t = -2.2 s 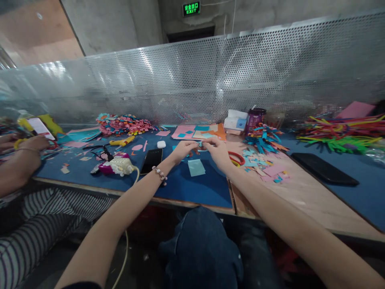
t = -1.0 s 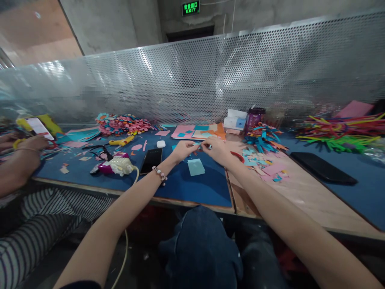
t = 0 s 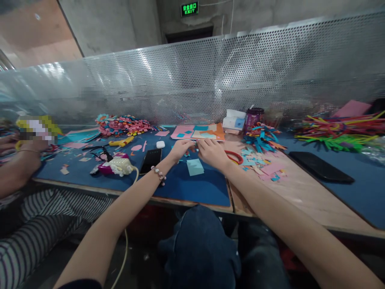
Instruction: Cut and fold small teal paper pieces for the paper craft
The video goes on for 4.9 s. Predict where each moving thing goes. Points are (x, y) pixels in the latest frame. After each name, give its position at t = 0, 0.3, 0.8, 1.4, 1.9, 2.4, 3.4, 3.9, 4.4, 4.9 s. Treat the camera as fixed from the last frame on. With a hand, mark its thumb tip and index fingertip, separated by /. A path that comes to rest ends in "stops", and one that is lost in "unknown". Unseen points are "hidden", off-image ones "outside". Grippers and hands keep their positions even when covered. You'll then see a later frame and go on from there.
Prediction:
small folded teal paper piece: (197, 145) (198, 145) (199, 144) (198, 144) (198, 145) (195, 143) (180, 153) hidden hidden hidden
light teal paper square: (195, 167) (195, 167) (195, 167) (195, 167) (195, 167) (195, 167) (195, 167) (195, 164) (195, 153) (197, 148)
left hand: (195, 142)/(196, 148) (197, 144)/(198, 148) (197, 144)/(198, 148) (197, 143)/(199, 146) (198, 144)/(198, 148) (195, 147)/(196, 150) (184, 144)/(185, 147) (192, 147)/(192, 149) (193, 148)/(194, 141) (195, 149)/(194, 146)
right hand: (200, 151)/(195, 145) (202, 142)/(200, 144) (201, 142)/(200, 145) (201, 142)/(200, 145) (201, 143)/(202, 147) (195, 141)/(195, 143) (193, 153)/(192, 151) (196, 164)/(196, 159) (198, 160)/(195, 144) (201, 151)/(203, 146)

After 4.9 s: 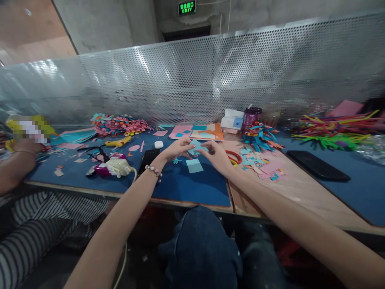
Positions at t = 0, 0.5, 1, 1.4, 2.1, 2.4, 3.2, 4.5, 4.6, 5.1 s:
right hand: (200, 150)/(202, 146) (201, 148)/(203, 142) (202, 147)/(202, 146) (203, 147)/(201, 147) (204, 145)/(203, 149) stops

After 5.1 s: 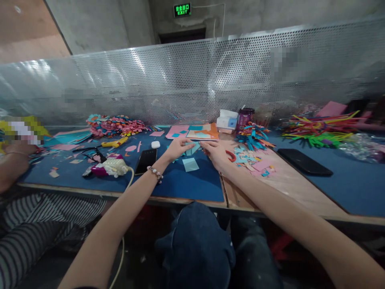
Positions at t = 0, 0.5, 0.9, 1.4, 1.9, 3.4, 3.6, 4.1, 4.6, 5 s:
right hand: (202, 144)/(200, 144) (202, 144)/(201, 145) (202, 144)/(202, 146) (204, 142)/(202, 146) (199, 144)/(200, 151) (192, 151)/(194, 156) (192, 150)/(194, 156) (192, 151)/(194, 155) (194, 153)/(196, 157) (195, 151)/(197, 155)

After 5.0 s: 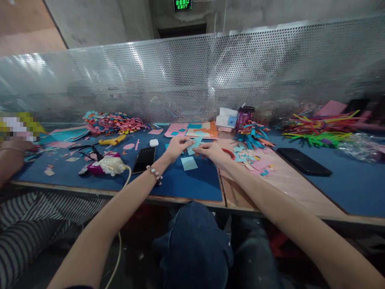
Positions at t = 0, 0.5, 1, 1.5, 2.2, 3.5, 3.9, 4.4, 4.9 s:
light teal paper square: (195, 145) (195, 147) (192, 147) (192, 137) (200, 140) (200, 129) (203, 129) (206, 135) (205, 135)
scissors with yellow and red handles: (227, 153) (227, 153) (227, 153) (227, 153) (221, 147) (246, 143) (245, 149) (247, 159) (247, 159)
left hand: (195, 143)/(194, 145) (196, 144)/(195, 145) (194, 141)/(192, 142) (197, 141)/(196, 142) (203, 143)/(204, 144) (211, 136)/(207, 132) (215, 135)/(210, 133) (218, 141)/(215, 141) (218, 141)/(214, 142)
right hand: (194, 149)/(196, 153) (198, 144)/(200, 147) (200, 148)/(204, 152) (202, 141)/(203, 148) (212, 146)/(220, 150) (238, 153)/(241, 159) (243, 161)/(242, 162) (246, 168)/(240, 166) (243, 168)/(239, 167)

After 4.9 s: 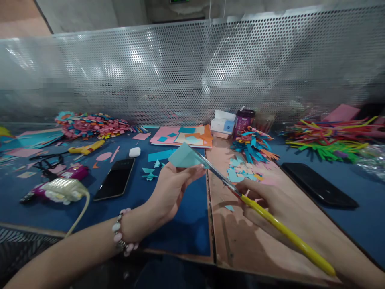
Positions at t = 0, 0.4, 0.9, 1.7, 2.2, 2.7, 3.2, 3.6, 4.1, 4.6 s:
right hand: (240, 206)/(234, 201) (240, 205)/(235, 201) (240, 205)/(236, 202) (238, 204)/(239, 207) (241, 205)/(240, 207) (242, 207)/(247, 214) (241, 209)/(249, 216) (242, 210)/(249, 217) (241, 209)/(251, 220) (242, 211)/(251, 220)

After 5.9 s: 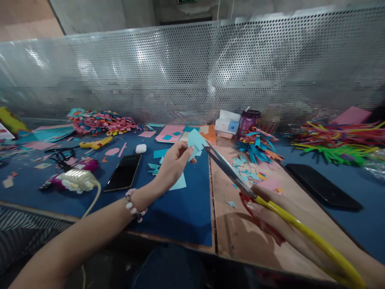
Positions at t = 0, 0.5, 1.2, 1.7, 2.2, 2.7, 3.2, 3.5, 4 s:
light teal paper square: (196, 144) (195, 141) (197, 143) (200, 148) (205, 154) (208, 159) stops
left hand: (194, 148)/(192, 153) (193, 147)/(192, 152) (195, 150)/(194, 156) (197, 154)/(194, 163) (203, 160)/(200, 168) (206, 164)/(203, 172) (205, 163)/(200, 172) stops
right hand: (246, 201)/(244, 201) (246, 196)/(244, 200) (249, 206)/(253, 210) (248, 203)/(254, 212) (247, 204)/(247, 209) (244, 203)/(250, 213) (241, 204)/(246, 210) (241, 205)/(250, 215) (239, 207)/(255, 219)

